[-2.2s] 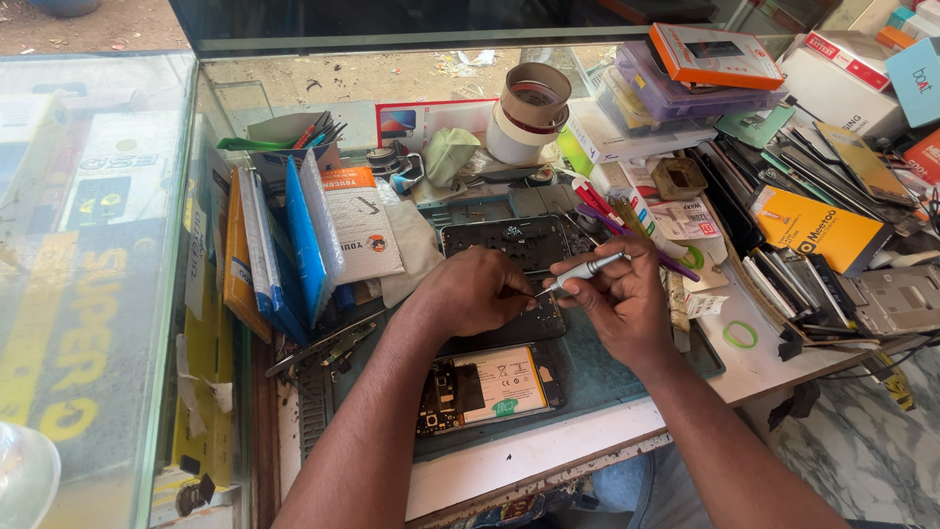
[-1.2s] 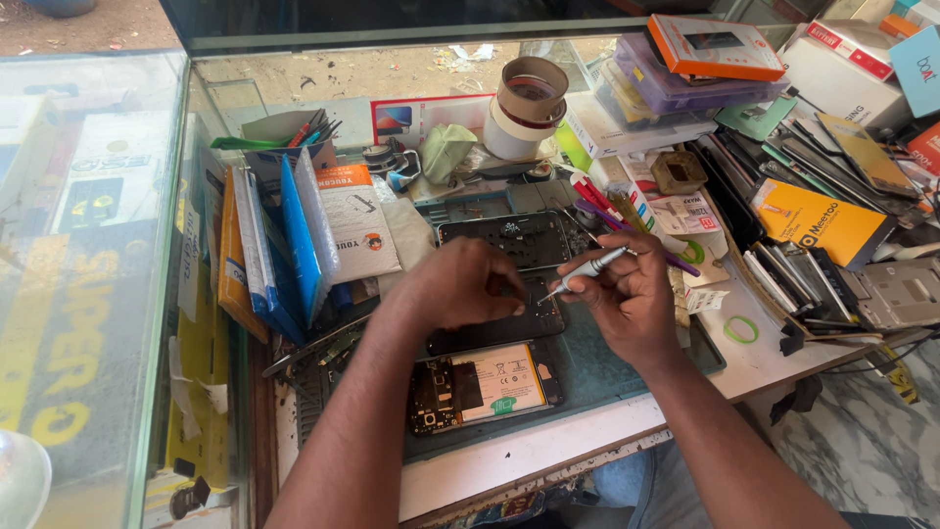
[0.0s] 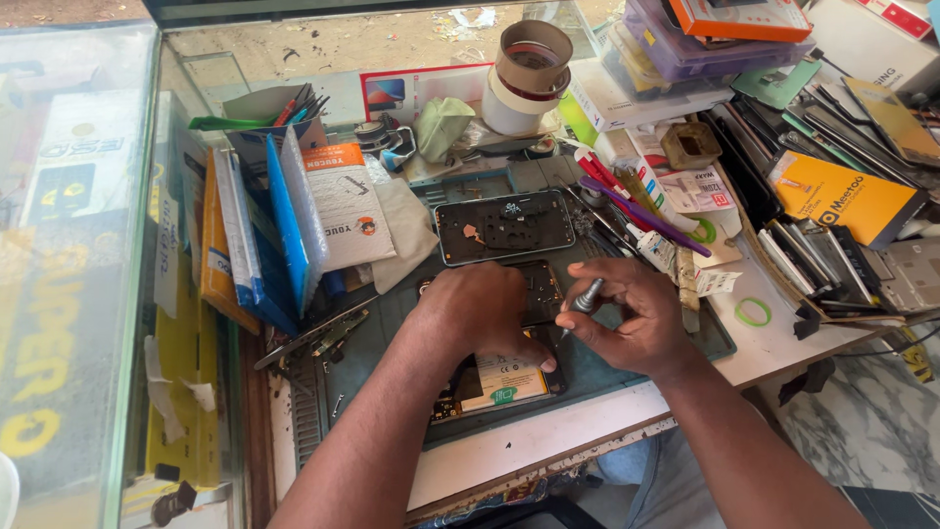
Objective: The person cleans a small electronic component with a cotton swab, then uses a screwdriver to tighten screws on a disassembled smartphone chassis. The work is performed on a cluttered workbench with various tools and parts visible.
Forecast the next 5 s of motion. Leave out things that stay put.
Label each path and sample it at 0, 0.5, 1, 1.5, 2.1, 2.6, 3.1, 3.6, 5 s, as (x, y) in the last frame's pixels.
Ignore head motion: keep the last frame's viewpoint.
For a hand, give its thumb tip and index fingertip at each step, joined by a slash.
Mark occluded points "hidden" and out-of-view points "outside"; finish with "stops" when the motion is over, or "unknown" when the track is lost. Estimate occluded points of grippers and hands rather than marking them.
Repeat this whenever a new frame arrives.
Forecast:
right hand: (565, 321)/(577, 268) (557, 328)/(566, 276) (581, 313)/(567, 290) (591, 310)/(566, 295) (597, 311)/(572, 296) (587, 314)/(566, 284) (585, 312)/(572, 291) (591, 311)/(569, 284) (576, 329)/(595, 292)

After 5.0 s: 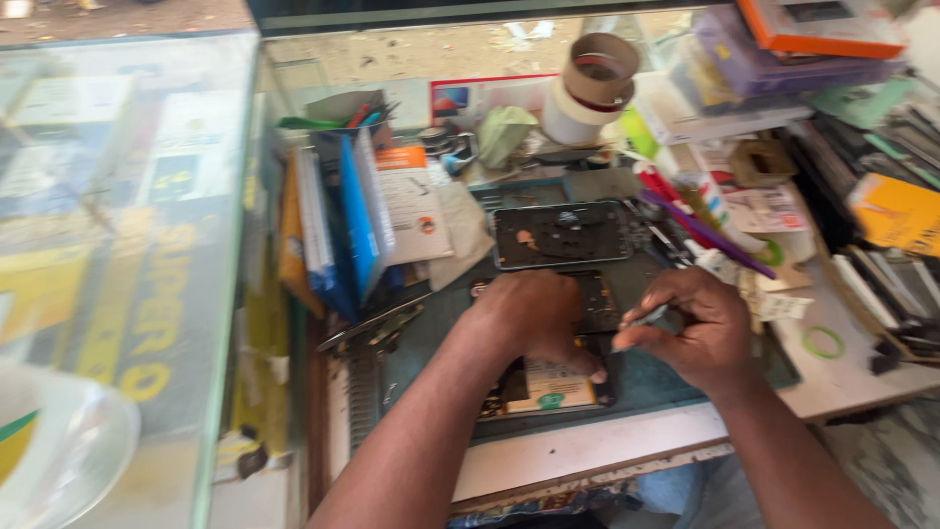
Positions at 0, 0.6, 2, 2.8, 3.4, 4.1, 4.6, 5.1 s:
small grey precision screwdriver: (642, 322) (631, 329) (626, 291) (626, 292) (634, 288) (641, 288) (644, 335) (634, 342)
left hand: (594, 383)/(552, 339) (598, 386)/(555, 341) (550, 293)/(537, 282) (555, 297)/(540, 286) (568, 308)/(571, 294) (579, 314)/(588, 307) (579, 361)/(556, 329) (581, 363)/(558, 330)
right hand: (629, 338)/(650, 302) (638, 327)/(632, 309) (634, 293)/(638, 279) (636, 292)/(638, 279) (647, 290)/(650, 276) (654, 287)/(654, 268) (653, 333)/(653, 311) (631, 350)/(638, 322)

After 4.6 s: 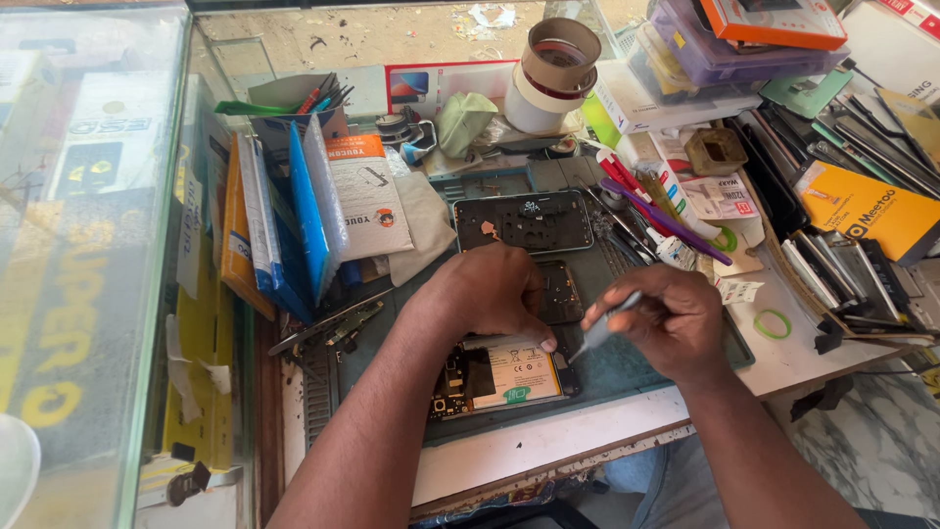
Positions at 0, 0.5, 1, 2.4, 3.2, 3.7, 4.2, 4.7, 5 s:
right hand: (614, 324)/(613, 301) (593, 342)/(599, 314) (583, 349)/(587, 307) (614, 325)/(590, 307) (596, 335)/(611, 315) (596, 342)/(622, 322) (619, 324)/(587, 307) (609, 327)/(590, 319) (598, 338)/(590, 299)

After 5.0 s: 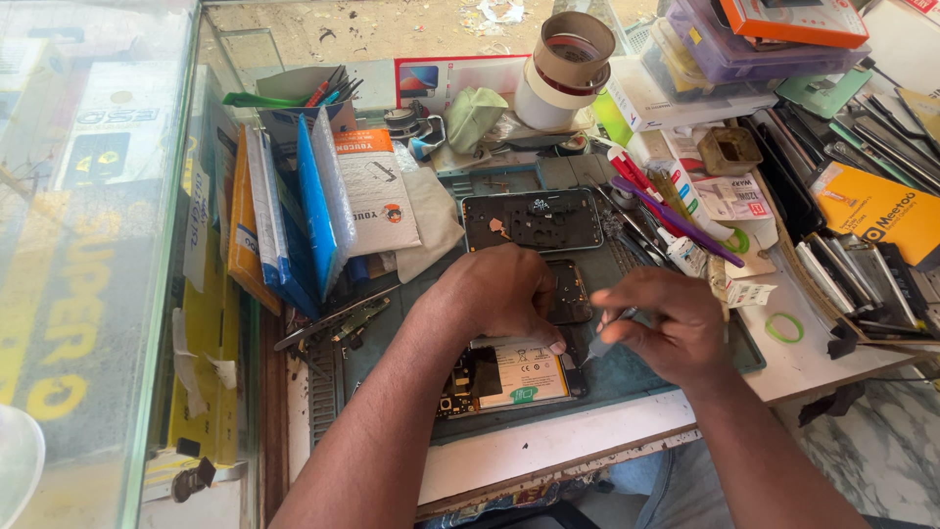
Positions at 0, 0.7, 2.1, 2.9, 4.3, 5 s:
small grey precision screwdriver: (607, 336) (608, 340) (620, 279) (632, 287) (607, 354) (602, 363)
left hand: (553, 358)/(527, 322) (553, 357)/(529, 323) (538, 320)/(518, 301) (567, 309)/(569, 297) (544, 358)/(525, 326) (543, 358)/(522, 326)
right hand: (607, 339)/(600, 300) (637, 334)/(599, 329) (607, 276)/(604, 270) (638, 294)/(632, 277) (603, 384)/(601, 336) (601, 401)/(596, 354)

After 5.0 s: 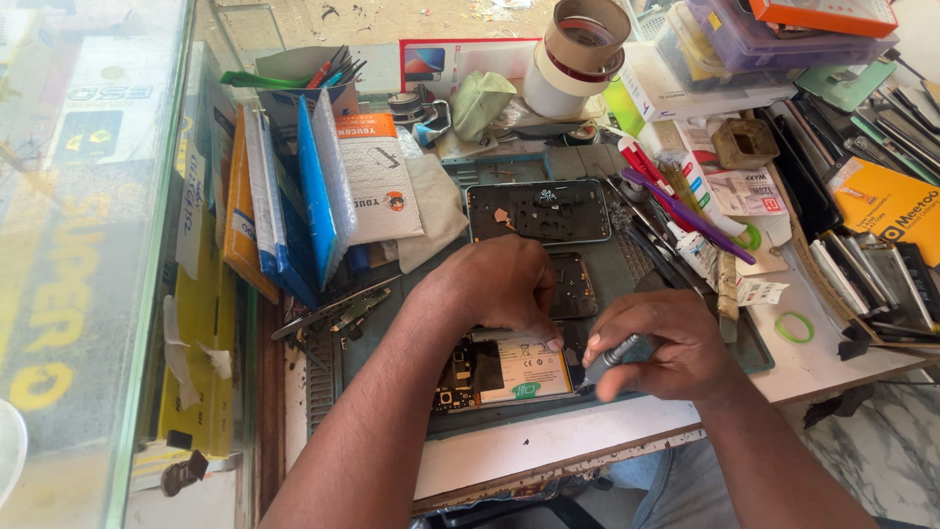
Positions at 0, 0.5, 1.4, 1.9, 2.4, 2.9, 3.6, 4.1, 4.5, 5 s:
small grey precision screwdriver: (608, 360) (608, 359) (599, 365) (597, 365) (602, 361) (602, 363) (609, 365) (636, 316) (617, 281) (620, 277)
right hand: (607, 398)/(603, 350) (602, 396)/(601, 348) (621, 362)/(591, 337) (635, 356)/(596, 333) (612, 372)/(586, 329) (635, 358)/(596, 332) (612, 379)/(601, 356) (653, 303)/(644, 292) (624, 275)/(629, 261) (625, 272)/(634, 258)

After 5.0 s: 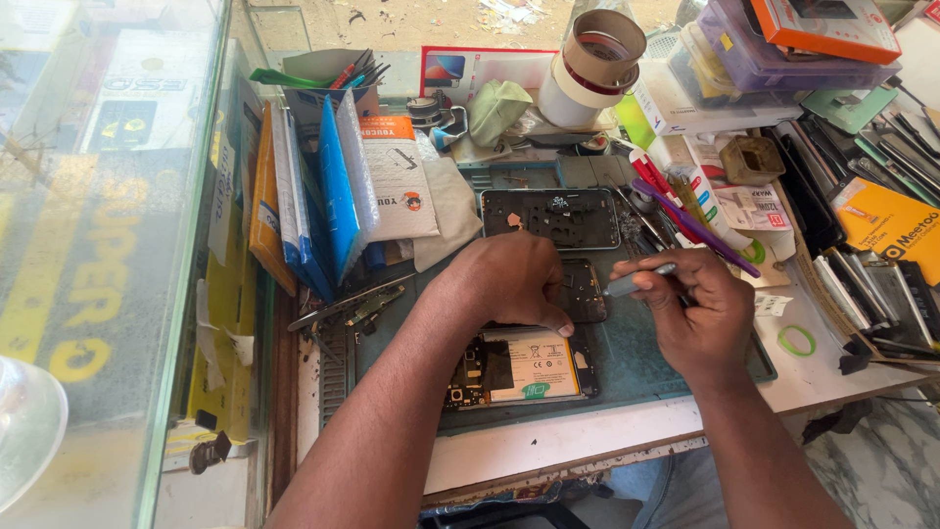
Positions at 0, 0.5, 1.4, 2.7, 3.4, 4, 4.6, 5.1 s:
small grey precision screwdriver: (632, 282) (649, 283) (661, 284) (623, 306) stops
left hand: (560, 338)/(536, 309) (576, 318)/(584, 299) (583, 302)/(593, 295) (551, 344)/(538, 317) stops
right hand: (637, 277)/(645, 264) (665, 278)/(670, 262) (683, 281)/(681, 270) (633, 304)/(634, 288) (611, 305)/(627, 267) (628, 295)/(627, 264) (625, 301)/(651, 271) (633, 285)/(640, 259)

